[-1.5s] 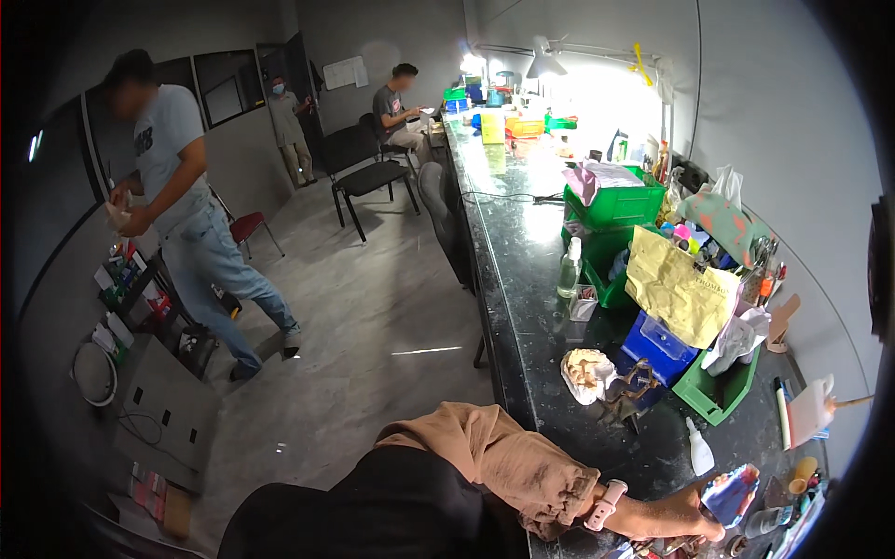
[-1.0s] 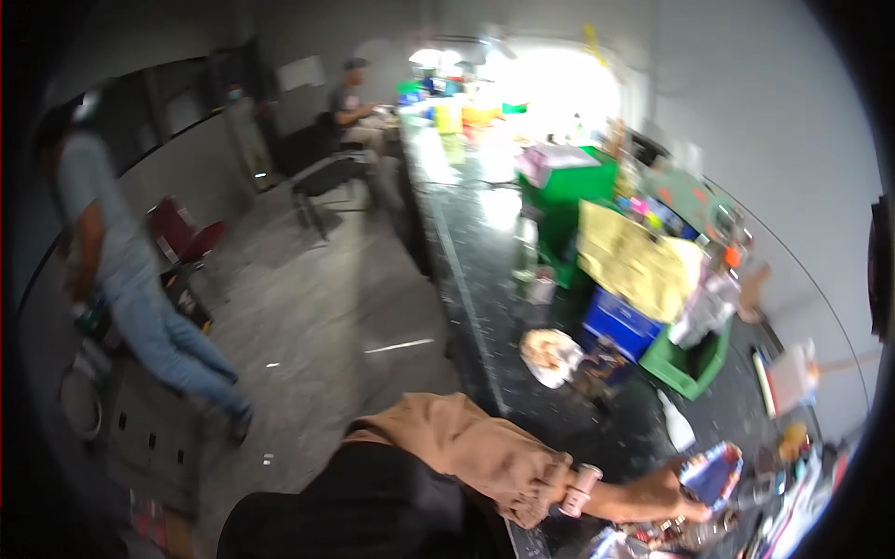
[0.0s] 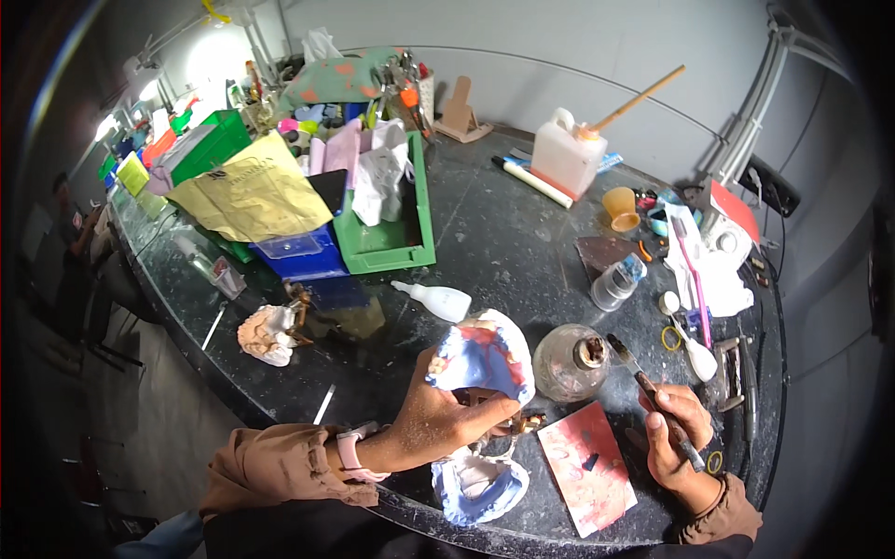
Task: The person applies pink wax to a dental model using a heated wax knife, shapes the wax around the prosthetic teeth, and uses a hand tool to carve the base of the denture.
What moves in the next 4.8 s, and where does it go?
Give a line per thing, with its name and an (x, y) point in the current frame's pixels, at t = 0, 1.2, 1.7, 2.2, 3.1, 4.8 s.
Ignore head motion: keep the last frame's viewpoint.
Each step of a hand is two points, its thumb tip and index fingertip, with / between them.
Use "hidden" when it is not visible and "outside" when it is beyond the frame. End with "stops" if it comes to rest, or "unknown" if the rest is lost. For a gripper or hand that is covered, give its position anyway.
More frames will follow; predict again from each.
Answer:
blue and white dental model on hinged metal articulator: (481, 387) (467, 314) (470, 314) (474, 314) (474, 315) (466, 330)
wax knife with brown wooden handle: (654, 400) (684, 403) (676, 375) hidden hidden (680, 399)
left hand: (517, 401)/(507, 347) (489, 282)/(473, 244) (500, 288)/(483, 233) (494, 287)/(478, 227) (495, 286)/(481, 226) (480, 285)/(464, 238)
right hand: (648, 416)/(656, 398) (658, 404)/(675, 377) (671, 398)/(675, 375) (669, 396)/(675, 371) (667, 398)/(676, 372) (664, 396)/(661, 374)

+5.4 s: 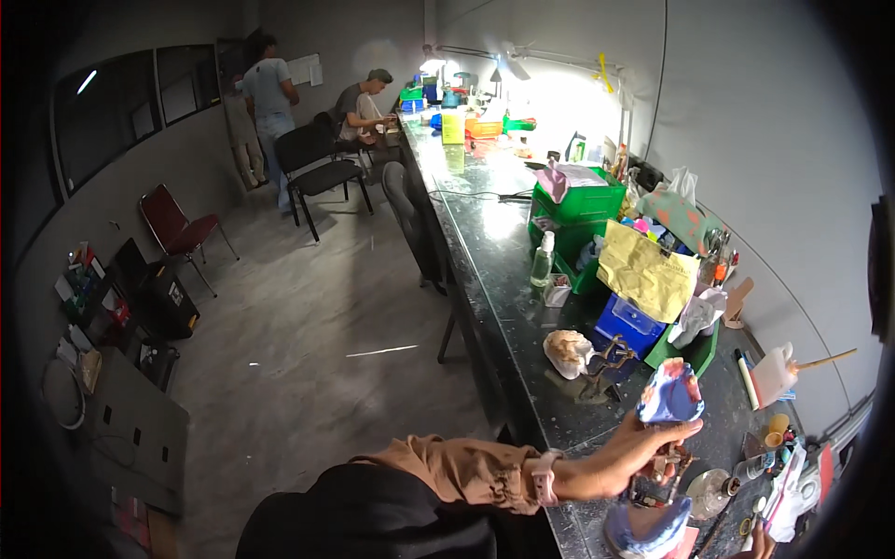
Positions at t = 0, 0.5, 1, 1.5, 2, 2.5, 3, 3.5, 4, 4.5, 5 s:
blue and white dental model on hinged metal articulator: (663, 461) outside outside outside outside outside outside stops
left hand: (698, 422)/(688, 412) (667, 550)/(673, 534) (628, 503)/(644, 541) (630, 530)/(643, 556) (629, 539)/outside (631, 539)/outside (632, 537)/outside (629, 542)/outside (620, 541)/outside stops
right hand: outside/(749, 536) outside outside outside outside outside outside outside outside outside outside

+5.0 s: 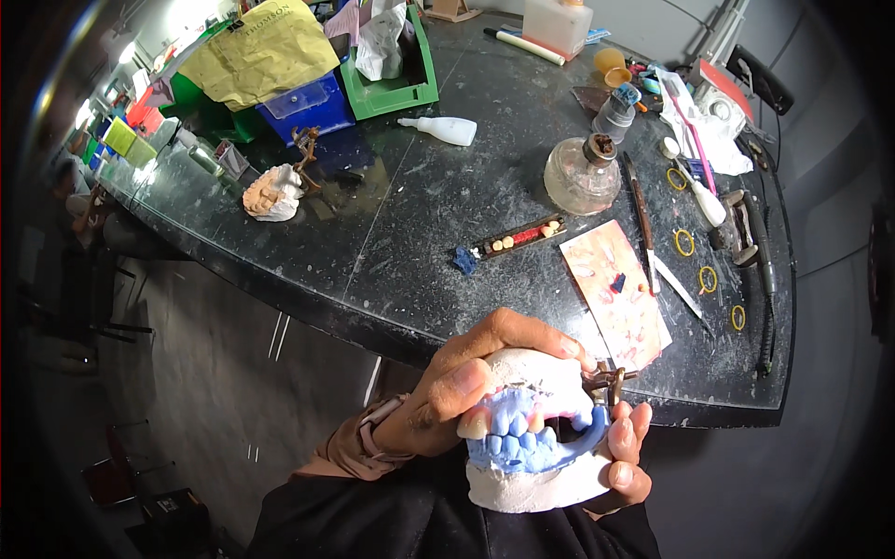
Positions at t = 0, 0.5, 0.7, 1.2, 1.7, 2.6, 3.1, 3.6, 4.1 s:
blue and white dental model on hinged metal articulator: (536, 432) (535, 428) (563, 416) (564, 419) (558, 424) (532, 444) (527, 451) (529, 446) (534, 442)
left hand: (466, 362)/(556, 351) (472, 348)/(553, 341) (451, 297)/(538, 314) (500, 357)/(537, 326) (498, 366)/(532, 338) (470, 466)/(551, 372) (476, 475)/(557, 386) (480, 462)/(555, 385) (476, 450)/(553, 377)
right hand: (541, 461)/(590, 464) (533, 461)/(587, 452) (589, 433)/(643, 397) (606, 451)/(629, 386) (574, 470)/(615, 451) (523, 468)/(581, 470) (528, 462)/(565, 481) (537, 460)/(570, 476) (534, 450)/(575, 466)

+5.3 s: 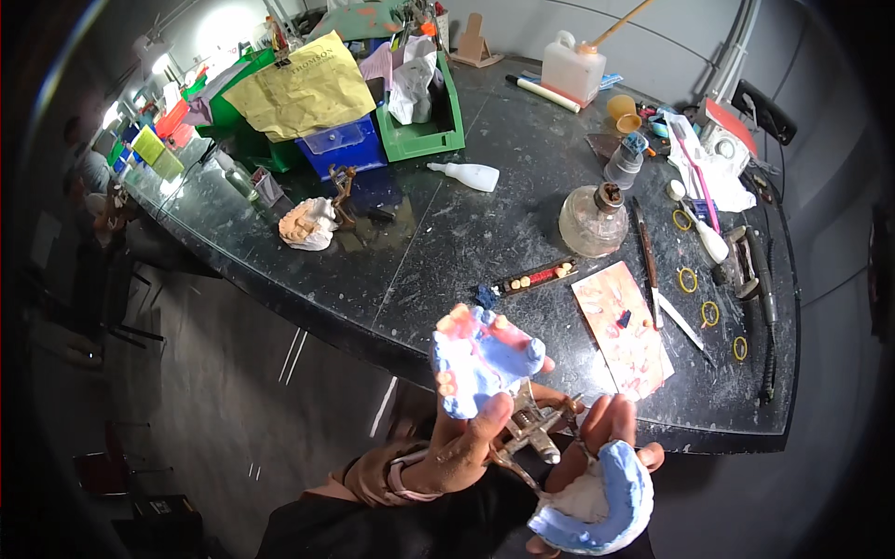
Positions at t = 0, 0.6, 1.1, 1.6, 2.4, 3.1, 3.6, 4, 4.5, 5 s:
blue and white dental model on hinged metal articulator: (537, 430) (540, 411) (582, 433) (533, 450) (548, 466) (551, 453) (559, 399) (582, 400) (552, 359) (549, 372)
left hand: (507, 397)/(492, 324) (490, 376)/(505, 315) (504, 452)/(533, 349) (500, 532)/(564, 380) (522, 530)/(583, 407) (521, 519)/(584, 396) (560, 457)/(560, 342) (553, 404)/(543, 316) (511, 350)/(481, 275) (514, 388)/(480, 303)
right hand: (569, 527)/(630, 460) (514, 499)/(618, 418) (577, 487)/(646, 364) (535, 494)/(561, 509) (539, 485)/(563, 439) (535, 503)/(568, 426) (536, 453)/(575, 430) (534, 480)/(697, 420) (556, 455)/(626, 394) (657, 335)/(656, 325)

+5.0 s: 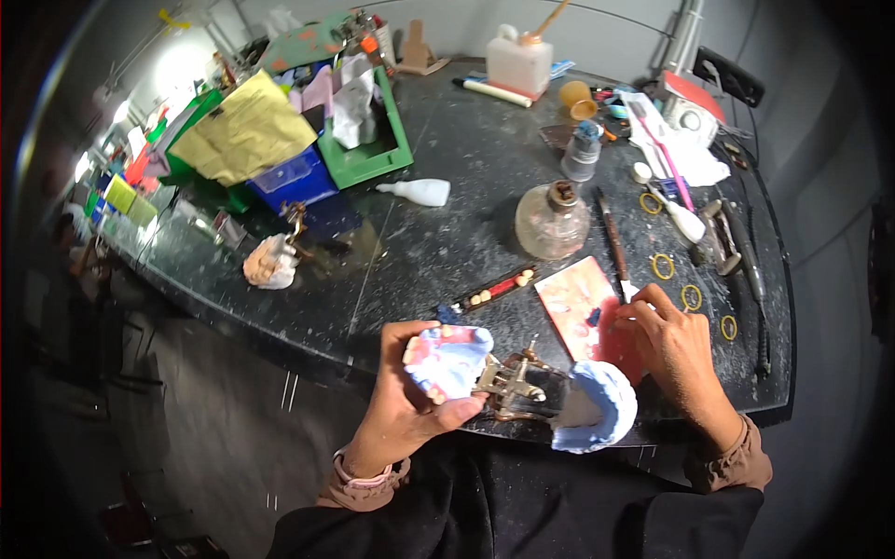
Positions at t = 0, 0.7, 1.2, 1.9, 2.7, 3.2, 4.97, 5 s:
blue and white dental model on hinged metal articulator: (515, 386) (491, 416) (478, 417) (470, 414) (464, 417) (465, 421) (469, 435) (468, 434)
small ivory prosthetic tooth: hidden (494, 381) (485, 383) (474, 384) hidden hidden (474, 442) (475, 442)
left hand: (481, 406)/(436, 327) (498, 449)/(443, 365) (495, 452)/(443, 367) (495, 446)/(439, 358) (498, 446)/(440, 364) (502, 448)/(443, 369) (483, 492)/(456, 415) (483, 492)/(456, 416)
right hand: (632, 327)/(629, 318) (510, 389)/(503, 366) (500, 394)/(473, 374) (490, 403)/(474, 360) (502, 403)/(489, 373) (521, 423)/(495, 376) (489, 459)/(476, 423) (491, 459)/(477, 423)

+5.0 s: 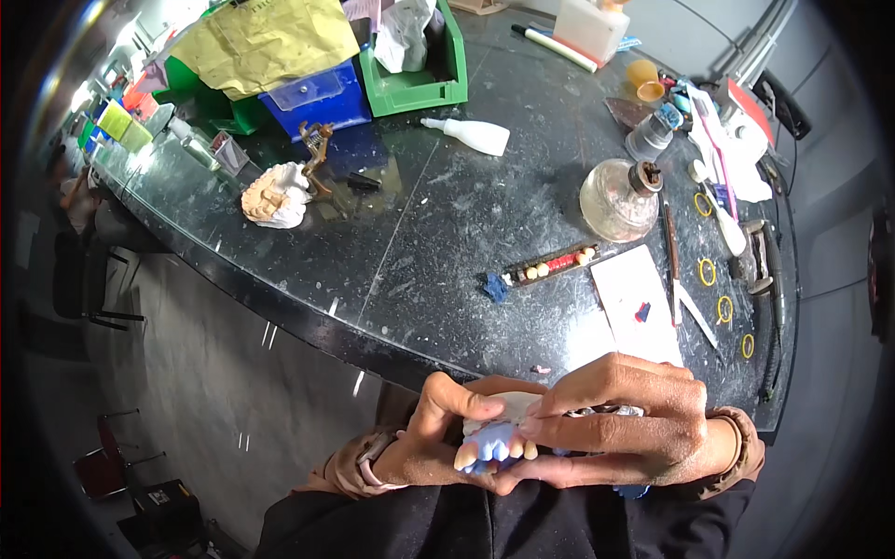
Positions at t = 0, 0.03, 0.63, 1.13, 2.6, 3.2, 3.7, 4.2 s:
blue and white dental model on hinged metal articulator: (509, 433) (508, 431) (565, 359) (556, 342) (563, 370) stops
small ivory prosthetic tooth: (530, 450) (530, 450) hidden hidden (418, 335) (410, 325) (448, 294) (464, 309)
left hand: (514, 495)/(498, 410) (514, 494)/(497, 410) (557, 406)/(528, 310) (528, 348)/(473, 264) (399, 336)/(413, 334) (393, 326)/(409, 325) (440, 309)/(453, 288) (455, 319)/(466, 308)
right hand: (541, 469)/(539, 431) (543, 468)/(540, 431) (616, 369)/(625, 359) (604, 394)/(618, 387) (758, 223)/(762, 196) (760, 236)/(768, 226) unknown

